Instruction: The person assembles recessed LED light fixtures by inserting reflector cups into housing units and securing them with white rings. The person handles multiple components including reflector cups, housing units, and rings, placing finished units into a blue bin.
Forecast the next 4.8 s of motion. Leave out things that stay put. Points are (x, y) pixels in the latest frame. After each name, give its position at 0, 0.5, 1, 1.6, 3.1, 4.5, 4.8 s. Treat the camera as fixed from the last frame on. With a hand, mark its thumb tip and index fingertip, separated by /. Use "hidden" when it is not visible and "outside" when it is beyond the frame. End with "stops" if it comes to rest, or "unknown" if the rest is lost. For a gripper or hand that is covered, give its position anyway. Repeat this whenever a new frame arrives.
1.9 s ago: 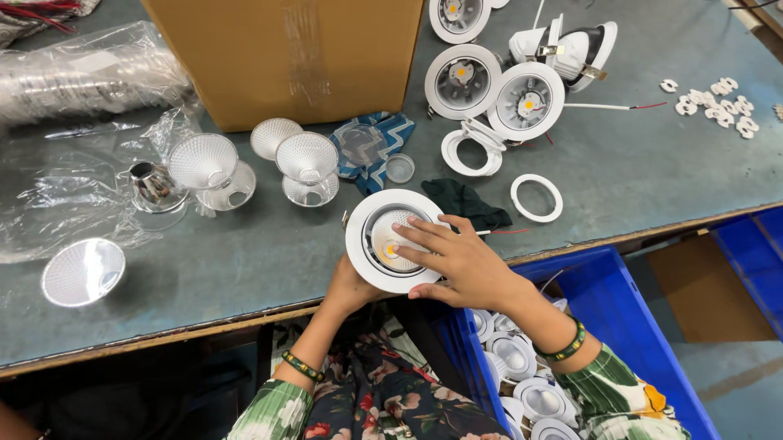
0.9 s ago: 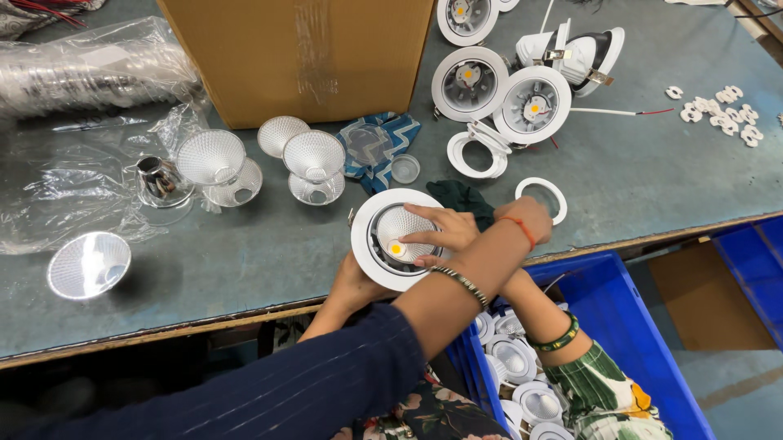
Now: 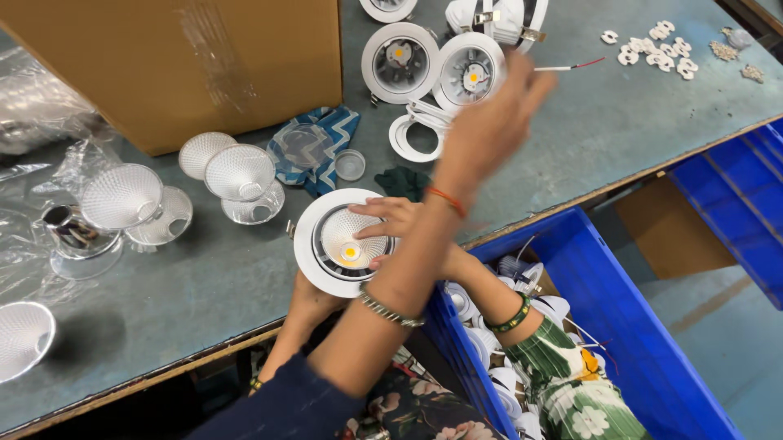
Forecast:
white LED downlight housing with reflector: (347, 242) (379, 221) (394, 201) (402, 194) stops
left hand: (462, 164)/(483, 150) (386, 261)/(357, 212) (398, 253)/(353, 187) (398, 256)/(347, 184) stops
right hand: (373, 268)/(359, 235) (422, 216)/(419, 195) (451, 149)/(450, 149) (444, 162)/(442, 164) (457, 181)/(455, 180) stops

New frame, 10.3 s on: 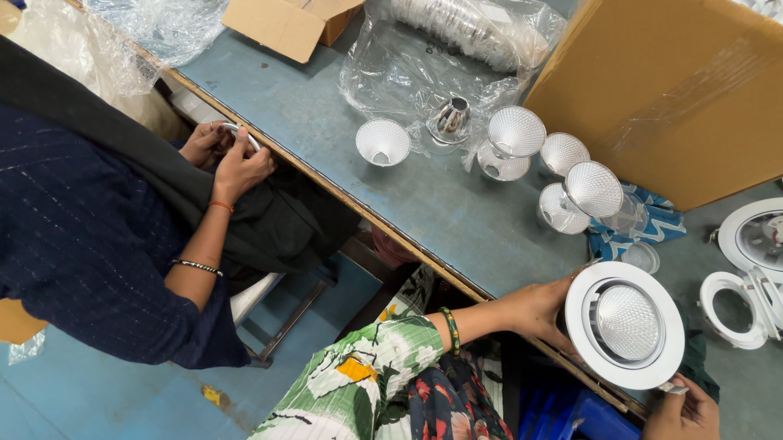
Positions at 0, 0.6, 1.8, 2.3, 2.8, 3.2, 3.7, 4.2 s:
white LED downlight housing with reflector: (624, 325) (624, 323) (630, 319) (607, 323) (582, 317) (538, 295) (529, 289) (543, 314)
white plastic retaining ring: (241, 138) (241, 138) (241, 138) (241, 138) (717, 346) outside (744, 420) outside
left hand: (576, 360)/(595, 264) (577, 359)/(596, 268) (574, 355)/(591, 260) (385, 232)/(394, 219) (549, 338)/(570, 295) (512, 332)/(529, 293) (504, 322)/(522, 286) (508, 336)/(527, 303)
right hand: (683, 369)/(682, 369) (693, 371)/(682, 370) (749, 382)/(755, 375) (507, 251)/(469, 232) (727, 370)/(715, 345) (777, 429)/(777, 412) (673, 389)/(751, 399) outside

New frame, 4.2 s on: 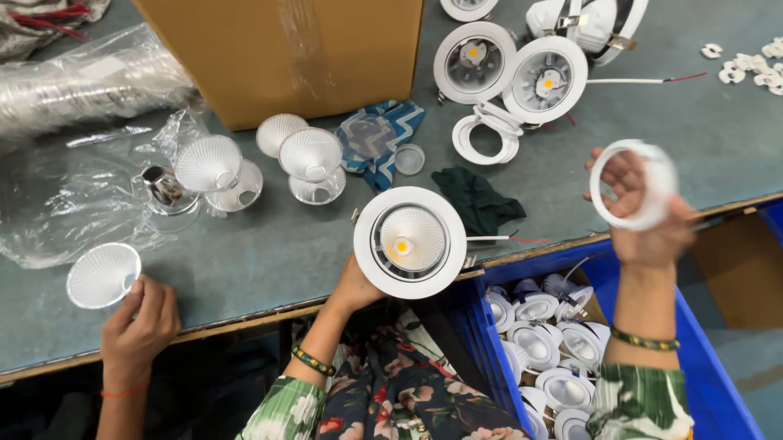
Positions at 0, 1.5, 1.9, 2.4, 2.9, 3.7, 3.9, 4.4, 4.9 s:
white plastic retaining ring: (633, 185) (420, 231) (419, 231) (424, 231) (425, 232) (422, 230) (422, 231) (424, 232) (422, 224)
left hand: (403, 281)/(394, 245) (418, 280)/(409, 234) (416, 279)/(404, 232) (417, 280)/(403, 230) (420, 279)/(405, 228) (421, 280)/(406, 231) (420, 281)/(404, 230) (419, 280)/(404, 230) (423, 293)/(362, 203)
right hand: (636, 196)/(607, 147) (426, 278)/(391, 217) (419, 268)/(402, 187) (383, 264)/(384, 200) (384, 266)/(386, 199) (413, 281)/(407, 239) (416, 285)/(409, 241) (418, 284)/(413, 236) (413, 288)/(402, 229)

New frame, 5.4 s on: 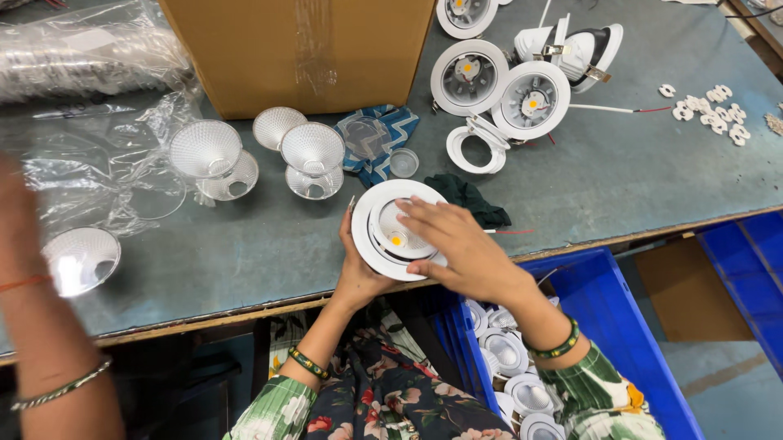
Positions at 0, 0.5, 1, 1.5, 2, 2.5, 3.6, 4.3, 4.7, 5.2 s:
white LED downlight housing with reflector: (401, 230) (402, 213) (403, 217) (407, 218) (403, 220) (401, 237) (418, 299) (444, 219) (444, 224) (441, 232)
white plastic retaining ring: (407, 226) (404, 204) (407, 210) (409, 213) (407, 214) (401, 235) (419, 312) (449, 217) (445, 222) (444, 230)
left hand: (413, 271)/(349, 206) (411, 254)/(351, 199) (413, 259)/(354, 203) (414, 260)/(354, 203) (409, 259)/(352, 202) (396, 285)/(350, 208) (392, 328)/(388, 271) (424, 198)/(410, 201) (412, 199)/(406, 205) (433, 293)/(399, 203)
right hand: (410, 271)/(400, 213) (423, 231)/(416, 168) (382, 219)/(391, 141) (396, 188)/(403, 124) (363, 225)/(374, 174) (438, 229)/(437, 207) (454, 314)/(449, 283) (475, 225)/(452, 229) (474, 233)/(449, 236) (471, 249)/(450, 244)

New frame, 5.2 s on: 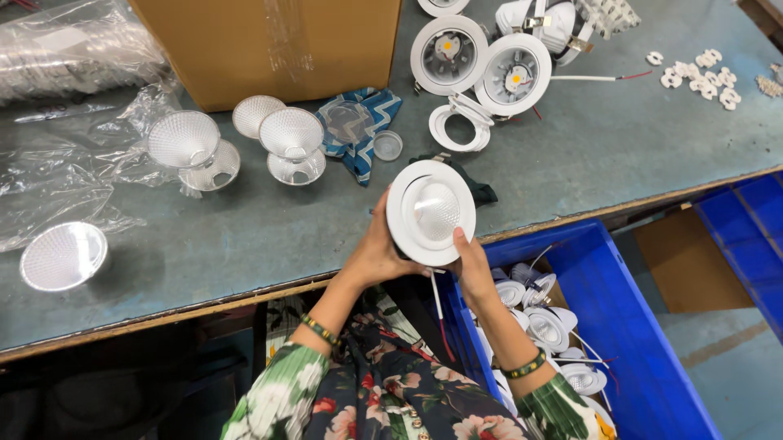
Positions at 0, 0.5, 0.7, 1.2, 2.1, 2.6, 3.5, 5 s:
white LED downlight housing with reflector: (431, 214) (434, 210) (430, 208) (432, 215) (441, 224) (437, 299) (391, 326) (411, 349)
white plastic retaining ring: (434, 211) (439, 207) (435, 204) (436, 213) (450, 223) (447, 302) (391, 327) (412, 353)
left hand: (426, 274)/(387, 187) (429, 244)/(403, 176) (426, 251)/(398, 179) (427, 249)/(407, 186) (432, 254)/(417, 192) (415, 318)/(422, 256) (347, 361)/(355, 317) (396, 347)/(382, 327)
right hand: (462, 229)/(442, 226) (460, 228)/(448, 243) (489, 192)/(488, 171) (360, 194)/(363, 113) (488, 187)/(463, 178) (462, 286)/(442, 221) (416, 310)/(427, 301) (432, 352)/(440, 337)

